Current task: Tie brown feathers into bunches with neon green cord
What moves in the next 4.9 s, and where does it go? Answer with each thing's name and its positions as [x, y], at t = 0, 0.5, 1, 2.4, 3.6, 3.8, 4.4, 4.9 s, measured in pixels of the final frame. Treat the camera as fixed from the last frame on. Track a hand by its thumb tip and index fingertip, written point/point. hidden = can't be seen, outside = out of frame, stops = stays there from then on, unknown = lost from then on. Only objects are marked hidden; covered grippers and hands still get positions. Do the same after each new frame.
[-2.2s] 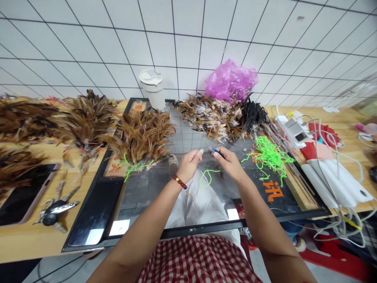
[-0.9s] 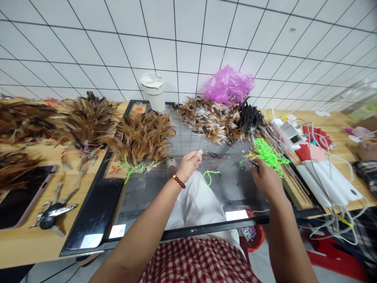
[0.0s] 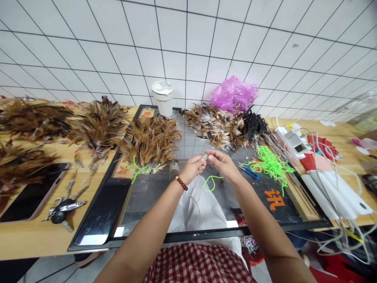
small brown feather bunch: [204, 160] [204, 165] [201, 165] [200, 158] [205, 160] [206, 160] [196, 155] [203, 160]
left hand: [208, 156]/[204, 165] [207, 155]/[210, 164] [208, 156]/[207, 161] [205, 154]/[203, 160] [208, 156]/[207, 163] [209, 158]/[208, 164] [199, 151]/[202, 156] [207, 154]/[209, 156]
right hand: [209, 156]/[205, 152] [209, 155]/[209, 160] [211, 164]/[209, 163] [223, 161]/[221, 160] [211, 158]/[207, 152] [212, 156]/[209, 149] [214, 155]/[214, 157] [204, 158]/[206, 163]

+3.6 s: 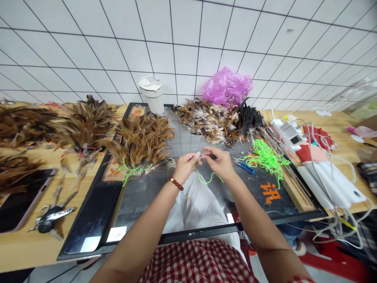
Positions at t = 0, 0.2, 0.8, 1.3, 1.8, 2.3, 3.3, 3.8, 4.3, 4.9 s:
small brown feather bunch: [199, 158] [199, 158] [190, 154] [197, 158] [188, 162] [185, 161] [192, 162] [200, 162] [203, 160] [203, 161]
left hand: [201, 154]/[201, 161] [202, 156]/[202, 162] [192, 149]/[196, 154] [200, 152]/[202, 154] [187, 149]/[185, 154] [185, 150]/[184, 152] [194, 150]/[193, 156] [203, 154]/[202, 160] [206, 159]/[205, 168] [207, 158]/[207, 164]
right hand: [205, 156]/[200, 150] [206, 154]/[203, 147] [207, 153]/[208, 154] [197, 157]/[200, 161] [216, 150]/[217, 152] [217, 144]/[215, 143] [223, 150]/[222, 150] [208, 160]/[206, 162] [208, 157]/[207, 158] [207, 156]/[206, 157]

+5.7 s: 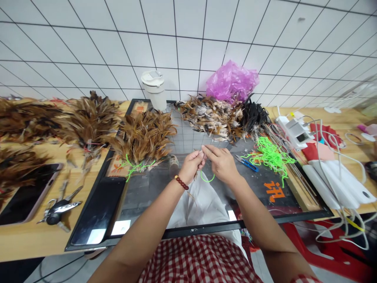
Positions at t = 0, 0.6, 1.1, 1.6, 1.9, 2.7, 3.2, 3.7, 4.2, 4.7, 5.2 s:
small brown feather bunch: [201, 159] [200, 160] [204, 159] [206, 158] [207, 160] [191, 155] [201, 155] [207, 158] stops
left hand: [206, 152]/[205, 159] [205, 151]/[203, 159] [208, 153]/[207, 160] [210, 155]/[208, 162] [212, 157]/[211, 165] [195, 144]/[195, 151] [204, 153]/[206, 157] [211, 156]/[209, 163] [209, 153]/[207, 160] [209, 154]/[206, 163] [206, 153]/[205, 163]
right hand: [212, 159]/[201, 148] [226, 141]/[224, 140] [211, 154]/[206, 148] [212, 155]/[208, 147] [210, 156]/[209, 157] [218, 151]/[216, 153] [211, 160]/[209, 162] [213, 154]/[210, 153] [211, 158]/[205, 147] [213, 155]/[211, 157] [211, 155]/[206, 152]

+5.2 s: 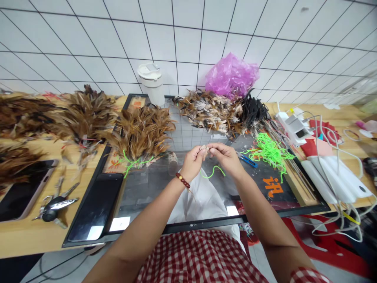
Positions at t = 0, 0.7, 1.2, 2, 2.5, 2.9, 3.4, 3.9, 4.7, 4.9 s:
small brown feather bunch: [204, 152] [208, 154] [206, 166] [203, 162] [206, 159] [206, 158] [213, 153] [212, 163] [213, 157] [219, 151]
left hand: [205, 149]/[204, 159] [211, 153]/[208, 161] [214, 155]/[213, 161] [202, 145]/[203, 149] [206, 154]/[208, 158] [205, 142]/[206, 132] [215, 149]/[214, 156] [223, 155]/[217, 162] [220, 152]/[219, 154] [226, 148]/[221, 156]
right hand: [210, 151]/[206, 148] [211, 153]/[206, 145] [211, 151]/[212, 154] [211, 148]/[211, 152] [210, 149]/[210, 152] [217, 146]/[216, 149] [219, 146]/[216, 146] [220, 153]/[214, 144] [219, 149]/[216, 150] [221, 145]/[219, 146]

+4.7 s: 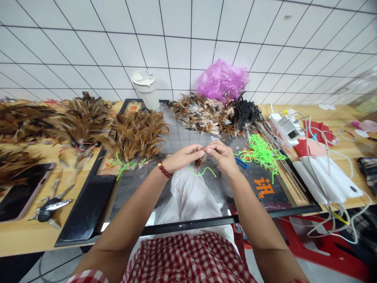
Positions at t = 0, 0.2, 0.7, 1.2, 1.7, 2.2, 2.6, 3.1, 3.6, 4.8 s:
small brown feather bunch: [201, 158] [207, 152] [201, 154] [201, 151] [205, 155] [186, 149] [186, 144] [183, 142] [187, 149] [203, 156]
neon green cord piece: [206, 170] [206, 170] [206, 170] [206, 170] [206, 170] [206, 170] [200, 155] [197, 163] stops
left hand: [207, 153]/[207, 155] [213, 150]/[210, 157] [207, 144]/[204, 152] [205, 144]/[203, 152] [208, 148]/[209, 153] [191, 138]/[192, 143] [190, 137]/[191, 142] [185, 134]/[186, 139] [191, 140]/[191, 145] [203, 152]/[202, 158]
right hand: [207, 150]/[205, 152] [210, 147]/[208, 147] [207, 151]/[202, 138] [208, 150]/[203, 137] [209, 149]/[208, 150] [196, 160]/[198, 158] [209, 155]/[206, 155] [177, 187]/[177, 179] [181, 174]/[182, 177] [203, 151]/[201, 144]

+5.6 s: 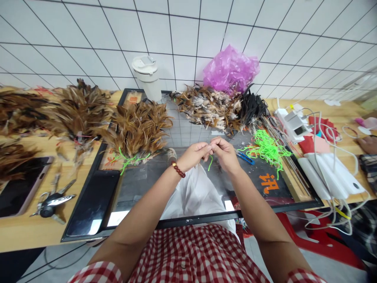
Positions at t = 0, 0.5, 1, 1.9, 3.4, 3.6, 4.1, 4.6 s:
small brown feather bunch: [209, 152] [202, 158] [200, 142] [206, 149] [213, 152] [203, 146] stops
neon green cord piece: [210, 161] [210, 161] [210, 161] [208, 155] [210, 157] [202, 145] [204, 144] [201, 142]
left hand: [212, 146]/[211, 154] [213, 147]/[210, 153] [204, 139]/[201, 147] [208, 146]/[206, 153] [211, 154]/[208, 161] [201, 146]/[202, 152] [203, 146]/[203, 151] [206, 140]/[208, 144]
right hand: [211, 144]/[211, 148] [211, 144]/[211, 148] [205, 147]/[204, 143] [209, 144]/[207, 146] [213, 146]/[212, 151] [206, 153]/[205, 157] [205, 153]/[206, 158] [208, 149]/[210, 134]

